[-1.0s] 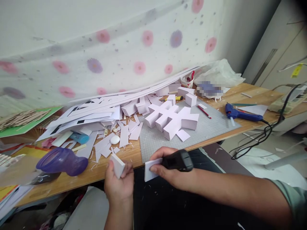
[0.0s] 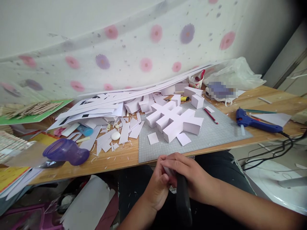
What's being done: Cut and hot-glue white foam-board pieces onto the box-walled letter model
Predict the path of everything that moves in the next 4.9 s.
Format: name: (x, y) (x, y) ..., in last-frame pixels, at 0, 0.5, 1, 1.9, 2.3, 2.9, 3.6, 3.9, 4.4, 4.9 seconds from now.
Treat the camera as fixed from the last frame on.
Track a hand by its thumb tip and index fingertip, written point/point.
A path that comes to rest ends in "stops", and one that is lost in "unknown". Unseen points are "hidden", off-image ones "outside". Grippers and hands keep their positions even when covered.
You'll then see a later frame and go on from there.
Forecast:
black utility knife: (182, 195) (162, 152) (141, 136) stops
squarish white foam-board piece: (166, 171) (158, 173) (150, 170) (172, 163) (187, 181) (174, 151) (183, 136) (182, 137) (181, 136) (180, 135)
rectangular white foam-board piece: hidden (161, 171) (156, 166) (184, 160) (199, 183) (222, 134) (220, 124) stops
right hand: (170, 179)/(159, 165) (162, 164)/(158, 142) (156, 181)/(151, 167) (189, 161)/(185, 161) (205, 167)/(202, 172) (212, 130)/(212, 122) (189, 141)/(187, 142) (187, 142)/(187, 146) (185, 142)/(186, 147) (194, 142)/(193, 143)

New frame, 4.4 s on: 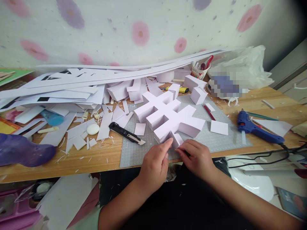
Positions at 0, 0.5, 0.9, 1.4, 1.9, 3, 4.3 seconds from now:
blue hot glue gun: (257, 130) (257, 130) (255, 126) (254, 124) hidden (218, 177) (222, 173)
squarish white foam-board piece: (175, 141) (174, 141) (175, 136) (175, 146) (172, 156) (163, 157) (173, 184)
left hand: (166, 154)/(172, 140) (167, 152)/(177, 139) (177, 149)/(179, 139) (169, 151)/(166, 146) (167, 161)/(161, 152) (161, 164)/(155, 155) (166, 173)/(166, 167)
right hand: (178, 148)/(179, 153) (191, 151)/(189, 152) (268, 136)/(264, 124) (264, 136)/(263, 120) unknown

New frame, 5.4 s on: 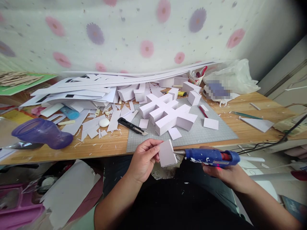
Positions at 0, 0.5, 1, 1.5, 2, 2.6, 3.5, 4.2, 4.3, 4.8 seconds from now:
blue hot glue gun: (211, 157) (213, 161) (244, 132) (239, 124) (244, 126) stops
squarish white foam-board piece: (167, 153) (165, 152) (168, 146) (172, 139) (179, 137) (176, 131) stops
left hand: (161, 147)/(161, 144) (159, 145)/(160, 142) (164, 139)/(160, 133) (166, 140)/(165, 137) (177, 150)/(185, 146) (154, 136)/(155, 128) (157, 134)/(160, 123) stops
right hand: (202, 167)/(200, 158) (205, 172)/(206, 169) (235, 136)/(235, 131) (236, 125)/(232, 120) (184, 149)/(182, 138) (180, 134)/(179, 136) (176, 134)/(176, 138) stops

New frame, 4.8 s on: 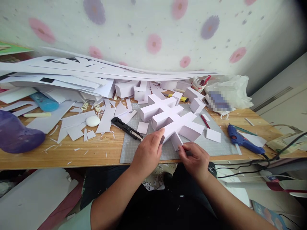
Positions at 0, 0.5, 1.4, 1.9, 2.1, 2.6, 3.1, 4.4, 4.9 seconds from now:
rectangular white foam-board piece: (213, 135) (213, 135) (213, 135) (213, 135) (213, 135) (213, 135) (212, 133) (188, 137) (184, 135)
right hand: (181, 146)/(181, 150) (181, 146)/(181, 150) (180, 146)/(181, 151) (180, 146)/(180, 150) (185, 149)/(184, 149) (196, 152)/(195, 146) (216, 138)/(213, 129) (194, 143)/(193, 146) (188, 141)/(188, 146)

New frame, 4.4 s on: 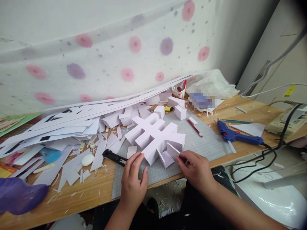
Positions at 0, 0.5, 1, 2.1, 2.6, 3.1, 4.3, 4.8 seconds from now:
blue hot glue gun: (237, 135) (237, 135) (237, 135) (237, 135) (237, 135) (237, 135) (237, 135) (229, 133)
rectangular white foam-board piece: (173, 151) (170, 149) (180, 145) (191, 159) (171, 152) (169, 152) (176, 168) (167, 177)
left hand: (144, 167)/(144, 155) (143, 167)/(144, 155) (143, 168)/(144, 156) (143, 168)/(144, 156) (143, 168)/(144, 156) (144, 168)/(144, 155) (167, 167)/(177, 158) (161, 176)/(162, 177)
right hand: (178, 157)/(179, 160) (174, 156)/(176, 161) (187, 150)/(185, 144) (197, 162)/(189, 150) (174, 156)/(173, 153) (176, 158)/(170, 151) (189, 176)/(177, 167) (240, 141)/(232, 128)

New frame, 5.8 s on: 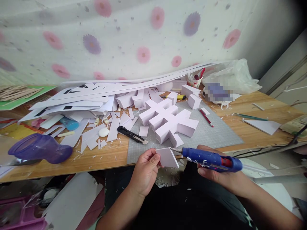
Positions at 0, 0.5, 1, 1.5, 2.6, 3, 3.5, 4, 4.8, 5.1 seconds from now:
blue hot glue gun: (211, 160) (210, 163) (210, 167) (211, 169) (240, 127) (243, 127) stops
rectangular white foam-board piece: (167, 158) (164, 155) (160, 153) (159, 153) (175, 130) (186, 131) stops
left hand: (160, 153)/(160, 156) (157, 152)/(158, 154) (153, 150)/(154, 152) (152, 151)/(153, 152) (167, 128)/(166, 126) (180, 123)/(186, 126) (179, 125)/(185, 132) (179, 126)/(184, 131) (179, 126)/(184, 130) (180, 124)/(185, 129)
right hand: (198, 168)/(201, 168) (197, 170)/(204, 172) (198, 176)/(206, 179) (200, 178)/(210, 180) (252, 130)/(242, 122) (211, 139)/(207, 135) (213, 138)/(211, 132) (212, 137)/(210, 132) (211, 139)/(207, 134) (203, 142)/(200, 139)

